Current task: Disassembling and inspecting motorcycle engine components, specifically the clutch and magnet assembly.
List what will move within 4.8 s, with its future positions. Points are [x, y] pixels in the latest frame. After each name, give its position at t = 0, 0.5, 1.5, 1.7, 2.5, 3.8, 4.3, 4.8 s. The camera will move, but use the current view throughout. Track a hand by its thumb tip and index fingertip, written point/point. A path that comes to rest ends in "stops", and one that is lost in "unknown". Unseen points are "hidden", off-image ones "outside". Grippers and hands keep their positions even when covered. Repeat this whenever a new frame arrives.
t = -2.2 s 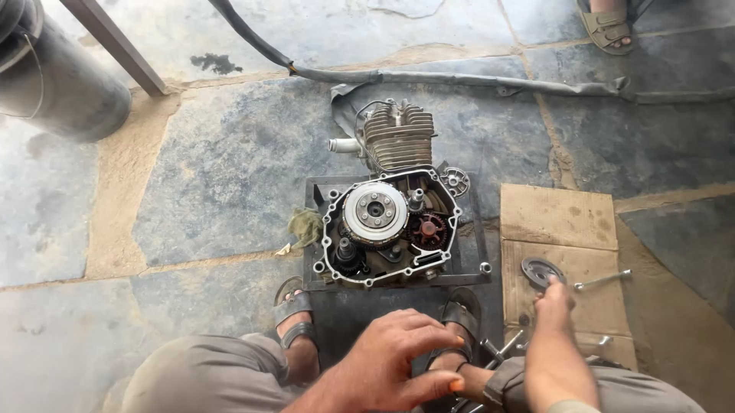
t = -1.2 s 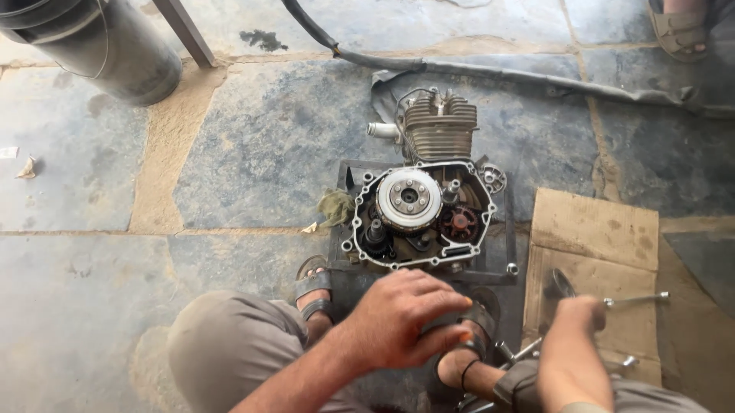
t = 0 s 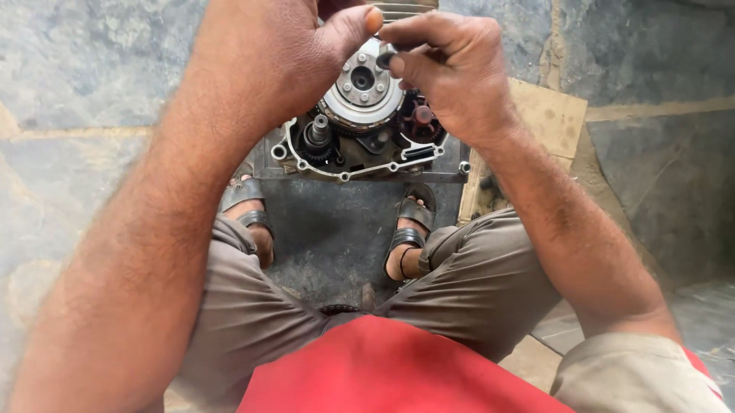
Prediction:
small dark clutch nut: [386, 59] [390, 50] [362, 67] [359, 71] [359, 69] hidden [374, 87] hidden
left hand: [373, 14]/[349, 8] [376, 41]/[367, 42] unknown
right hand: [395, 51]/[388, 31] [393, 51]/[405, 34] [377, 73]/[364, 59] [374, 77]/[363, 64] [373, 77]/[367, 71] [360, 73]/[383, 60] [372, 89]/[377, 76] [371, 47]/[369, 35]

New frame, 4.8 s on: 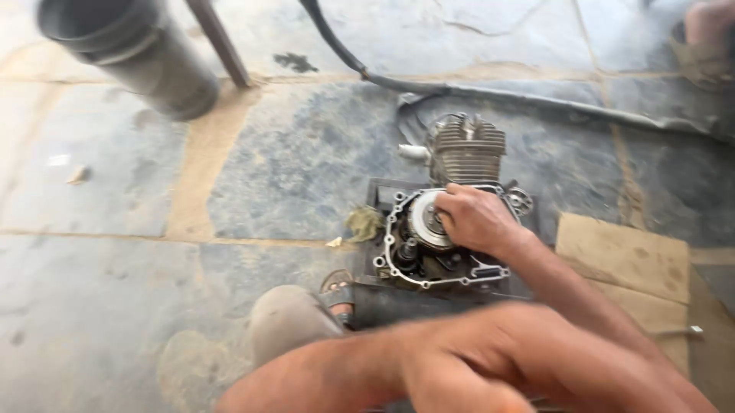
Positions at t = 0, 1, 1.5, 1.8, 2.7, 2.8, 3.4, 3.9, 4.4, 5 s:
left hand: [507, 294]/[551, 308] [394, 186]/[452, 218] [434, 156]/[505, 209] [419, 121]/[463, 159] [408, 135]/[412, 147] [410, 139]/[410, 147] [422, 150]/[415, 148] stops
right hand: [441, 215]/[440, 208] [453, 211]/[458, 204] [436, 215]/[446, 210] [444, 223]/[453, 225] [442, 217]/[450, 221] [451, 222]/[457, 230] [440, 216]/[450, 222] [448, 222]/[446, 217] [454, 221]/[458, 220] [458, 218]/[460, 217]

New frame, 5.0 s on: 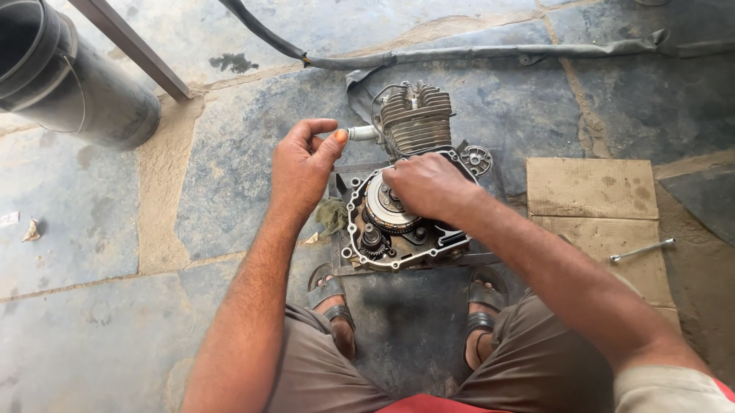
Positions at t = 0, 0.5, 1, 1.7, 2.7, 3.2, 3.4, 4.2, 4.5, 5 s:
left hand: [344, 137]/[335, 129] [342, 138]/[333, 128] [343, 138]/[333, 127] [332, 136]/[322, 125] [329, 135]/[318, 123] [314, 140]/[301, 130] [325, 147]/[308, 131] [333, 151]/[317, 152] [337, 150]/[317, 155] [333, 153]/[318, 142]
right hand: [406, 190]/[408, 188] [404, 199]/[405, 192] [400, 199]/[401, 193] [403, 200]/[394, 190] [394, 196]/[398, 193] [408, 195]/[383, 193] [410, 195]/[394, 191] [419, 192]/[397, 197] [411, 196]/[392, 198] [396, 188]/[382, 191]

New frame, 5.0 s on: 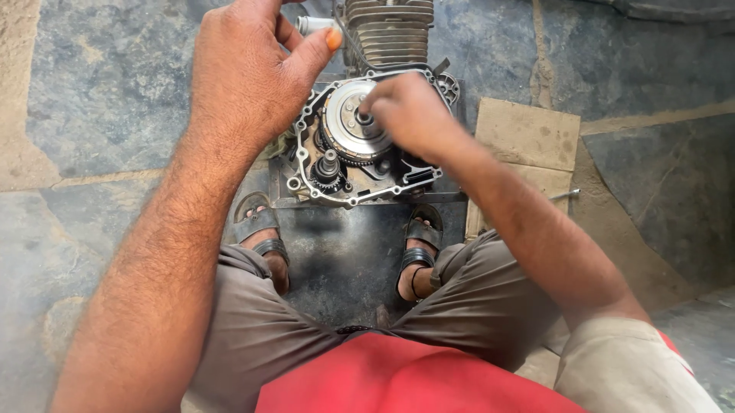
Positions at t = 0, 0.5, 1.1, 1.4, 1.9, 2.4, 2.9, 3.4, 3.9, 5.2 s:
small dark clutch nut: [364, 116] hidden hidden hidden hidden hidden [378, 115] [382, 116] hidden hidden
left hand: [328, 39]/[307, 15] [333, 40]/outside [342, 45]/outside [342, 43]/outside [335, 37]/outside [316, 29]/outside [298, 27]/outside [319, 32]/outside [330, 40]/outside unknown
right hand: [384, 110]/[363, 110] [377, 124]/[372, 115] [390, 127]/[380, 119] [400, 124]/[404, 122] [399, 125]/[401, 118] [388, 115]/[387, 111] [391, 113]/[385, 110] [388, 108]/[380, 103] [393, 106]/[401, 109] [355, 95]/[357, 95]

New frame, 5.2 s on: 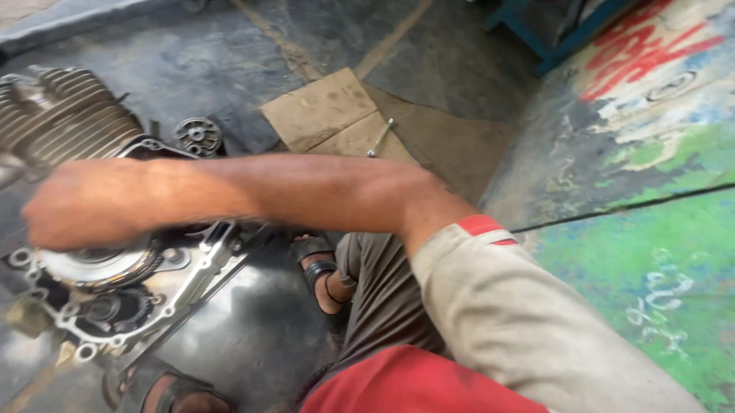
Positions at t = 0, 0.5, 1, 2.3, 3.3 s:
right hand: [67, 233]/[74, 229] [108, 232]/[117, 229] [102, 251]/[99, 248] [132, 231]/[121, 228] [131, 229]/[118, 230]

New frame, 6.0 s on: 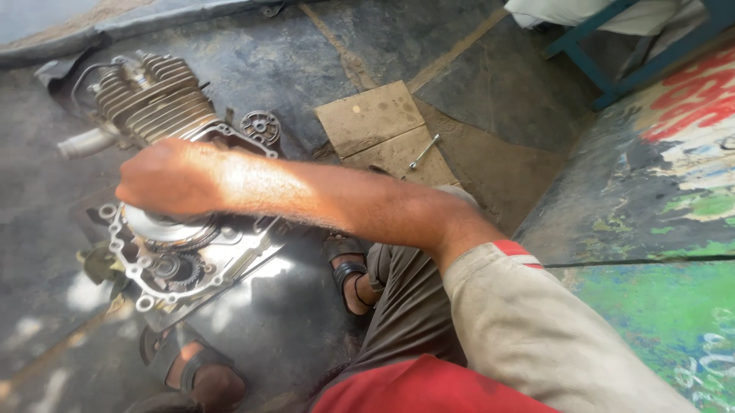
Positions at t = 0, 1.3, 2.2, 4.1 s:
silver wrench: [425, 151] [425, 151] hidden [449, 212]
left hand: [79, 157]/[3, 114] [49, 177]/outside [60, 179]/outside unknown
right hand: [153, 195]/[162, 194] [202, 189]/[202, 182] [206, 193]/[200, 188] [425, 219]/[423, 217]

